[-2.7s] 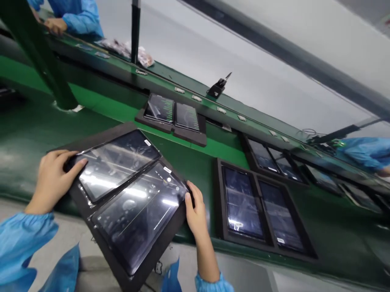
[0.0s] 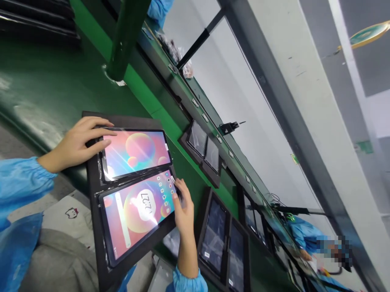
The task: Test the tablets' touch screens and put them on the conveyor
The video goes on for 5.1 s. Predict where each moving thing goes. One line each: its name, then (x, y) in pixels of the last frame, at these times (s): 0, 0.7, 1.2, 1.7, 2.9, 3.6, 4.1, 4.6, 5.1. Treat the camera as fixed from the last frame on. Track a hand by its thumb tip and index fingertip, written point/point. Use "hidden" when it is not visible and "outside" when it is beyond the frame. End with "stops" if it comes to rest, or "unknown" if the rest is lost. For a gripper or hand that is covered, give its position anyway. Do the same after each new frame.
left hand: (108, 139)/(115, 135) (105, 174)/(120, 173) (93, 166)/(107, 161) unknown
right hand: (175, 193)/(175, 183) (140, 230)/(135, 217) (123, 270)/(130, 248) (180, 195)/(184, 185) (159, 186)/(173, 167) (162, 205)/(179, 186) (147, 205)/(137, 197) (154, 199)/(146, 188) (165, 147)/(167, 137)

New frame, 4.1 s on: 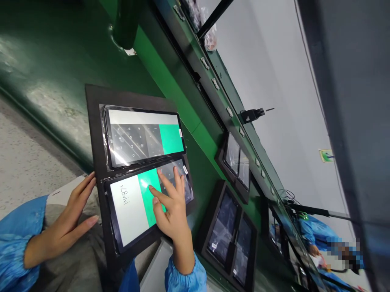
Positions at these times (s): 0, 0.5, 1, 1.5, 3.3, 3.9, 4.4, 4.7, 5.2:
left hand: (94, 211)/(92, 180) (87, 165)/(87, 149) (107, 106)/(97, 88) (110, 109)/(98, 84) (121, 209)/(141, 208) (115, 202)/(142, 191) (138, 252)/(152, 237) (124, 218)/(144, 208) (126, 226)/(145, 213)
right hand: (157, 197)/(147, 187) (166, 192)/(157, 179) (180, 134)/(183, 122) (181, 136)/(184, 121) (191, 132)/(188, 124) (192, 133)/(188, 126) stops

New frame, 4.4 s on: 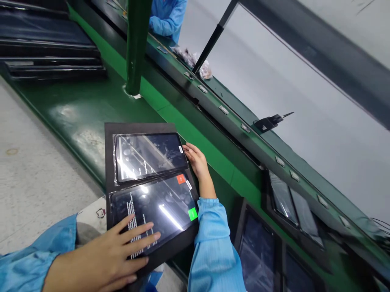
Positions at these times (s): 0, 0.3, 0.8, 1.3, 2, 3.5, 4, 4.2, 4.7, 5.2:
black foam tray with two tablets: (151, 183) (149, 185) (149, 185) (148, 184) (148, 183) (143, 184) (140, 184) stops
left hand: (135, 272)/(151, 257) (123, 229)/(142, 219) (125, 240)/(144, 227) (120, 272)/(147, 255) (129, 234)/(145, 218) (106, 206)/(120, 196) (96, 216)/(114, 210) (96, 215)/(112, 206) (98, 212)/(114, 202) (95, 208)/(112, 195)
right hand: (189, 149)/(187, 144) (189, 150)/(187, 145) (189, 150)/(187, 145) (189, 150)/(187, 145) (189, 150)/(187, 145) (155, 270)/(154, 244) (147, 252)/(150, 224) (137, 283)/(137, 255) (175, 249)/(169, 229) (196, 242)/(194, 223)

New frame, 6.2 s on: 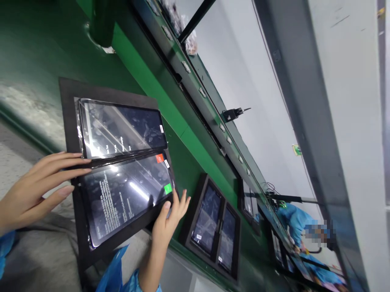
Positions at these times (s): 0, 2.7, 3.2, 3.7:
black foam tray with two tablets: (119, 161) (126, 165) (162, 148) (196, 132)
black foam tray with two tablets: (216, 227) (216, 227) (216, 227) (205, 230)
left hand: (67, 185)/(87, 170) (60, 168)/(58, 135) unknown

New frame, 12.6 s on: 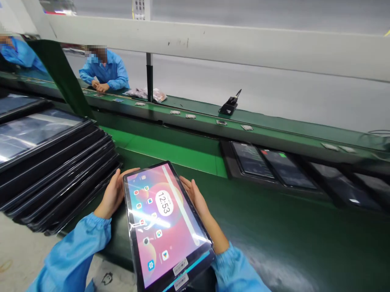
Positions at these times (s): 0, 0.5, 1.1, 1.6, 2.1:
stack of tablets in plastic film: (163, 223) (165, 221) (165, 214) (150, 219) (149, 219)
left hand: (121, 168)/(138, 170) (124, 170)/(142, 175) (95, 250)/(114, 231) (110, 192)/(123, 181) (111, 204)/(125, 190)

